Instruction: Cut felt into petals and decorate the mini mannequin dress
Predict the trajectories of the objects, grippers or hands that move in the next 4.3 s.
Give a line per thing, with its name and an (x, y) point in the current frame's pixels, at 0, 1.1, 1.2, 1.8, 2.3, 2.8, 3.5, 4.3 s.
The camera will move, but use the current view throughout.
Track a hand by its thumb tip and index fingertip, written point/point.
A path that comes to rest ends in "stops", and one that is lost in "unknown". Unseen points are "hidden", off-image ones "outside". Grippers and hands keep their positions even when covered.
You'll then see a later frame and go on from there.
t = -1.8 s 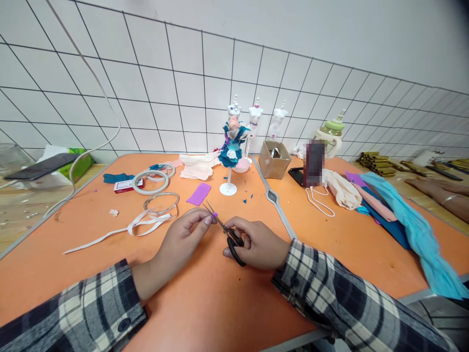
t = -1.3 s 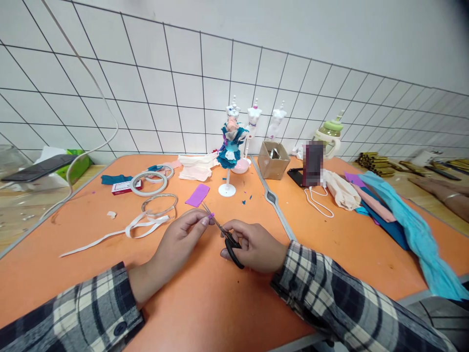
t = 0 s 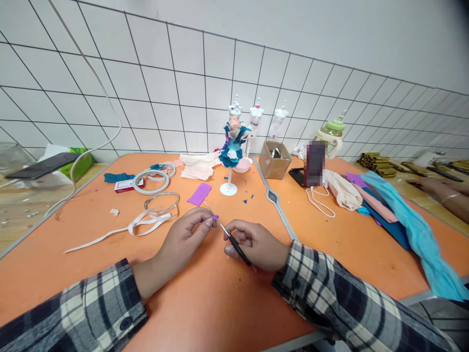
black-handled scissors: (230, 237) (231, 236) (231, 234) (241, 213) (225, 241) (227, 236) (224, 241) (240, 216)
small purple felt petal: (215, 220) (215, 221) (214, 222) (202, 216) (199, 216) (195, 219) (199, 222) (204, 220)
left hand: (213, 219)/(214, 228) (214, 222)/(215, 230) (214, 221)/(215, 230) (202, 212)/(206, 224) (196, 212)/(201, 221) (193, 216)/(196, 227) (196, 216)/(198, 229) (202, 219)/(207, 229)
right hand: (224, 251)/(226, 241) (224, 252)/(225, 240) (224, 252)/(225, 240) (242, 225)/(244, 212) (222, 264)/(219, 245) (222, 260)/(222, 240) (219, 266)/(218, 244) (242, 229)/(243, 216)

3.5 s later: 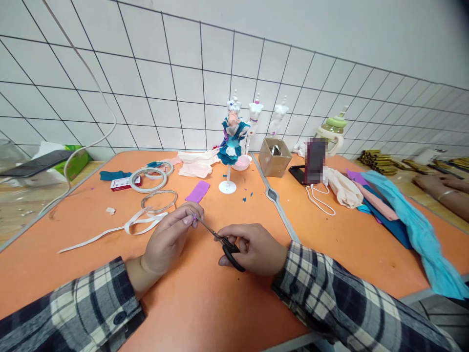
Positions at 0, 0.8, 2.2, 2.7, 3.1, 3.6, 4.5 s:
black-handled scissors: (221, 241) (239, 215) (235, 214) stops
small purple felt petal: (196, 221) (202, 219) (223, 234) (222, 221) (221, 222) (222, 220) (214, 219)
left hand: (193, 216)/(195, 229) (199, 218)/(205, 228) (222, 234)/(228, 242) (212, 215)/(216, 217) (227, 232)/(231, 228) (226, 235)/(228, 226) (216, 225)/(216, 224)
right hand: (217, 266)/(216, 244) (240, 228)/(241, 214) (228, 235)/(229, 235) (234, 224)/(234, 228) (230, 228)/(231, 231) (231, 227)/(230, 230) (224, 229)/(229, 227)

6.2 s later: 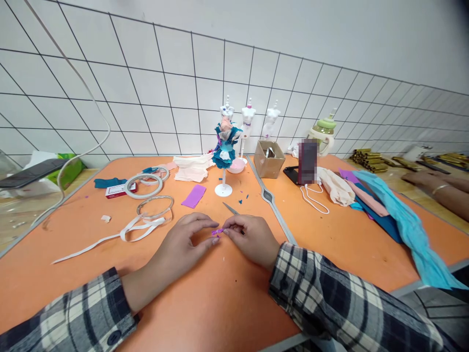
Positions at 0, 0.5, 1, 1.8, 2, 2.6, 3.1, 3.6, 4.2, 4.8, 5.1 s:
black-handled scissors: (238, 215) (238, 215) (238, 215) (242, 220) (244, 214) (224, 238) (225, 238) (226, 237) (242, 217) hidden hidden
small purple felt petal: (217, 233) (216, 238) (216, 235) (208, 221) (199, 214) (203, 221) (204, 222) (203, 226) (206, 217) (205, 223) (208, 226)
left hand: (218, 237)/(220, 227) (216, 238)/(219, 240) (219, 240)/(219, 231) (211, 224)/(207, 228) (201, 218)/(200, 218) (203, 226)/(204, 225) (205, 226)/(207, 227) (207, 226)/(206, 230) (206, 218)/(210, 216) (206, 221)/(214, 223) (209, 224)/(214, 230)
right hand: (225, 230)/(222, 231) (220, 238)/(218, 237) (225, 234)/(221, 234) (249, 229)/(249, 223) (250, 226)/(250, 222) (222, 261)/(220, 244) (220, 259)/(220, 243) (222, 258)/(220, 247) (243, 229)/(244, 216) (217, 220)/(215, 217) (213, 224)/(219, 214)

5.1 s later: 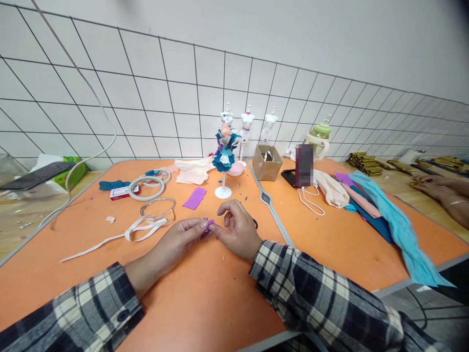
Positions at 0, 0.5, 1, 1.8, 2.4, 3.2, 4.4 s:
small purple felt petal: (209, 226) (211, 228) (213, 229) (211, 232) (213, 234) (211, 229) (211, 228)
left hand: (209, 224)/(214, 230) (211, 226)/(215, 230) (214, 229)/(219, 229) (215, 235)/(220, 224) (215, 230)/(214, 237) (212, 227)/(211, 231) (211, 221)/(217, 218)
right hand: (213, 224)/(219, 215) (215, 226)/(219, 212) (218, 224)/(214, 219) (218, 225)/(216, 231) (215, 229)/(217, 229) (218, 230)/(220, 231) (216, 226)/(217, 227)

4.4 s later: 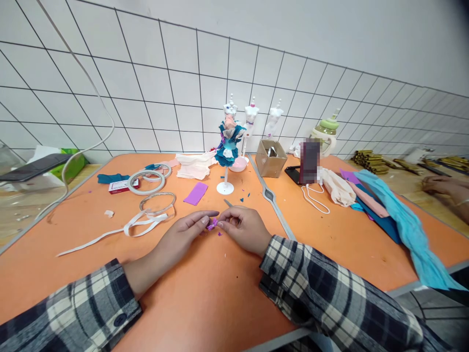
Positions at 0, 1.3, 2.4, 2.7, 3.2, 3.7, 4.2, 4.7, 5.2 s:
small purple felt petal: (213, 225) (215, 228) (217, 228) (211, 226) (213, 212) (218, 229) (215, 223) (215, 221) (214, 216)
left hand: (212, 218)/(219, 215) (216, 226)/(215, 233) (216, 226)/(216, 230) (208, 218)/(215, 215) (214, 217)/(217, 215) (217, 229)/(219, 231) (216, 224)/(216, 227) (217, 224)/(216, 227) (217, 220)/(216, 224)

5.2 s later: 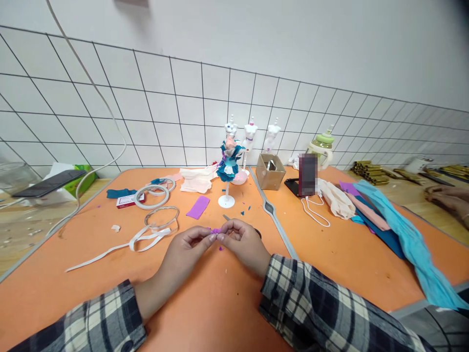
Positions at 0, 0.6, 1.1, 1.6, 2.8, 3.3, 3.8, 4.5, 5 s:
small purple felt petal: (216, 232) (230, 171) (228, 166) (228, 169) (228, 166) (229, 170) (233, 167) stops
left hand: (219, 236)/(218, 239) (228, 208)/(231, 200) (226, 209)/(229, 205) (227, 211)/(229, 204) (228, 212)/(231, 205) (228, 212)/(231, 205) (229, 212)/(231, 204) (217, 214)/(219, 207) (151, 219)/(154, 214)
right hand: (214, 239)/(221, 236) (232, 172)/(233, 174) (232, 168)/(230, 170) (231, 167)/(230, 168) (234, 167)/(228, 165) (234, 169)/(228, 168) (246, 160)/(241, 159) (257, 204)/(254, 205) (257, 214)/(255, 217)

